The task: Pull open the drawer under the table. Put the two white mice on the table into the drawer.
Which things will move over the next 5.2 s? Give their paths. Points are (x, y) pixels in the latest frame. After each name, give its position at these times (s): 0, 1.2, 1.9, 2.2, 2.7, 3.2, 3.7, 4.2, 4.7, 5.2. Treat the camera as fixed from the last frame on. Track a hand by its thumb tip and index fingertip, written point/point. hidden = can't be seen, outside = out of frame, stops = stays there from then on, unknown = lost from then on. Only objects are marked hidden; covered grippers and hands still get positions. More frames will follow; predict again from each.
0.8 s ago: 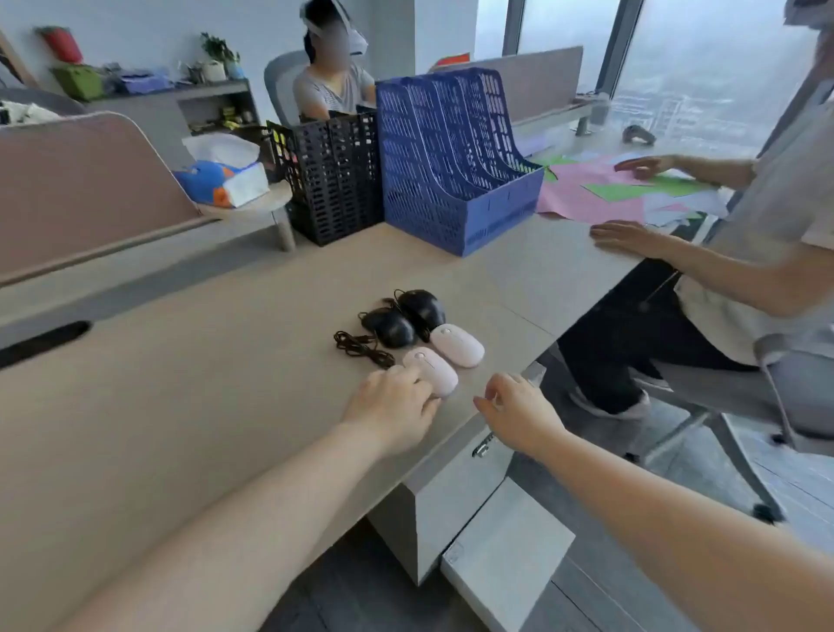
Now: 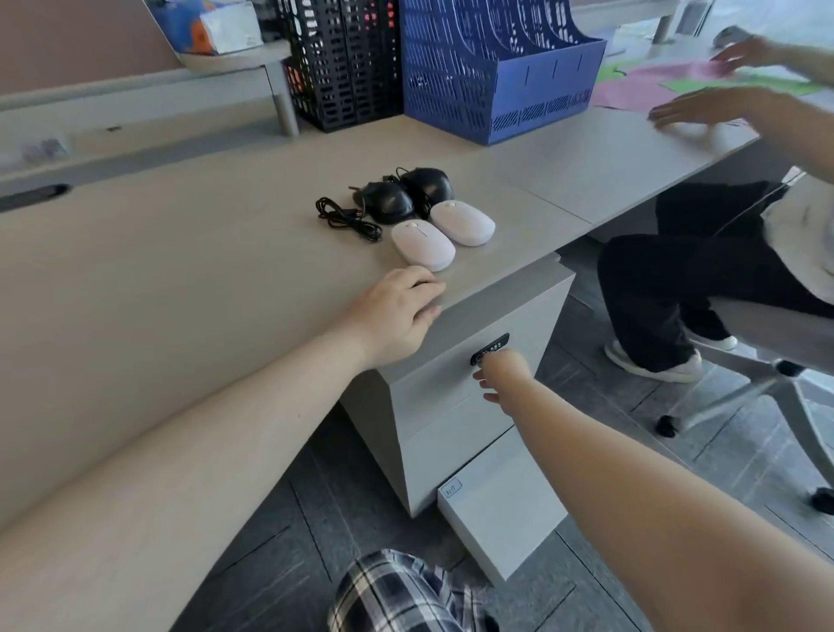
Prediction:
grey cabinet drawer: (480, 354) (523, 423) (543, 447) stops
white wireless mouse: (422, 244) (422, 244) (422, 244) (426, 244) (427, 241) (489, 271) (527, 387) (496, 410) (497, 400) (484, 400)
white wireless mouse: (461, 222) (461, 222) (461, 222) (461, 222) (459, 220) (539, 262) (549, 352) (514, 379) stops
left hand: (439, 311)/(433, 303) (455, 327)/(441, 300) (447, 285)/(429, 252) (457, 264)/(407, 210) (474, 256)/(398, 199) (536, 287)/(455, 220) (564, 402)/(502, 344) (521, 420)/(479, 377) (517, 403)/(481, 358) (483, 260)/(469, 270)
right hand: (484, 359)/(481, 362) (573, 416)/(581, 435) (556, 361)/(564, 374) (489, 237)/(498, 228) (454, 229)/(472, 200) (539, 279)/(550, 236) (550, 374)/(560, 339) (515, 395)/(524, 368) (519, 377)/(524, 361) (508, 265)/(514, 281)

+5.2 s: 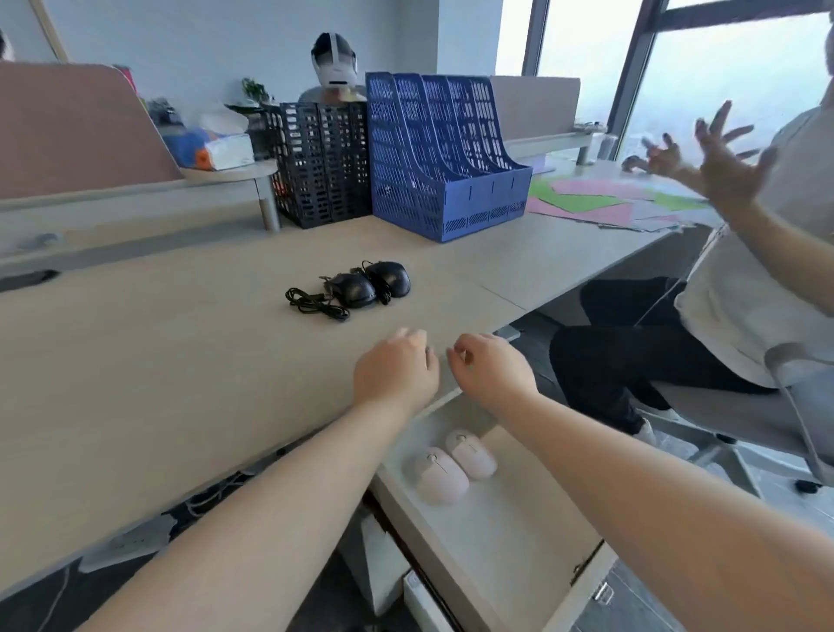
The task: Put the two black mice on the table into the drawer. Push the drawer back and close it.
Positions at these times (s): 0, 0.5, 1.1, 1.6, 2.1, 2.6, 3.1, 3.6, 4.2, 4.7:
grey cabinet drawer: (502, 521) (502, 521) (502, 521) (502, 521) (502, 521) (502, 521) (502, 521) (502, 521) (502, 521) (486, 499)
black wired mouse: (351, 289) (353, 290) (352, 281) (374, 314) (439, 369) (457, 469) (455, 502) (459, 514) (489, 552) (489, 552)
black wired mouse: (387, 279) (384, 277) (379, 287) (409, 308) (506, 379) (535, 469) (515, 491) (523, 500) (537, 521) (537, 521)
left hand: (429, 341)/(418, 349) (375, 315)/(344, 275) (380, 308)/(365, 293) (383, 337)/(383, 321) (465, 397)/(474, 371) (495, 491)/(496, 460) (491, 531)/(483, 494) (497, 544)/(481, 505) (501, 472)/(497, 453) (437, 365)/(426, 332)
right hand: (451, 345)/(458, 357) (382, 287)/(395, 259) (370, 296)/(376, 277) (409, 323)/(401, 294) (504, 395)/(487, 366) (532, 483)/(513, 459) (516, 513)/(492, 463) (510, 523)/(498, 467) (606, 489)/(611, 448) (579, 482)/(581, 485)

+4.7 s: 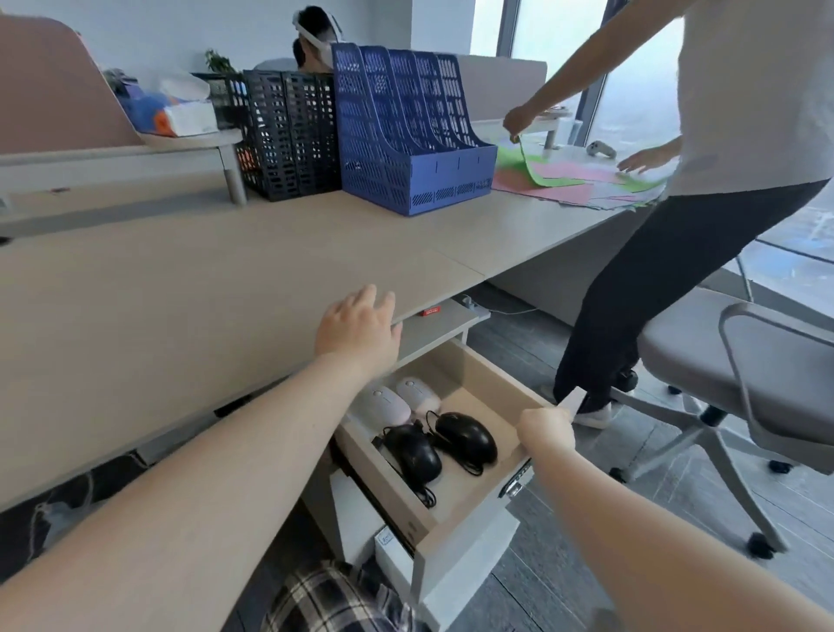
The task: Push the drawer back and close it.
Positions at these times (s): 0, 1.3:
grey cabinet drawer: (450, 456) (415, 401)
left hand: (396, 319)/(387, 290) (359, 284)/(345, 293)
right hand: (527, 424)/(529, 429) (426, 374)/(417, 381)

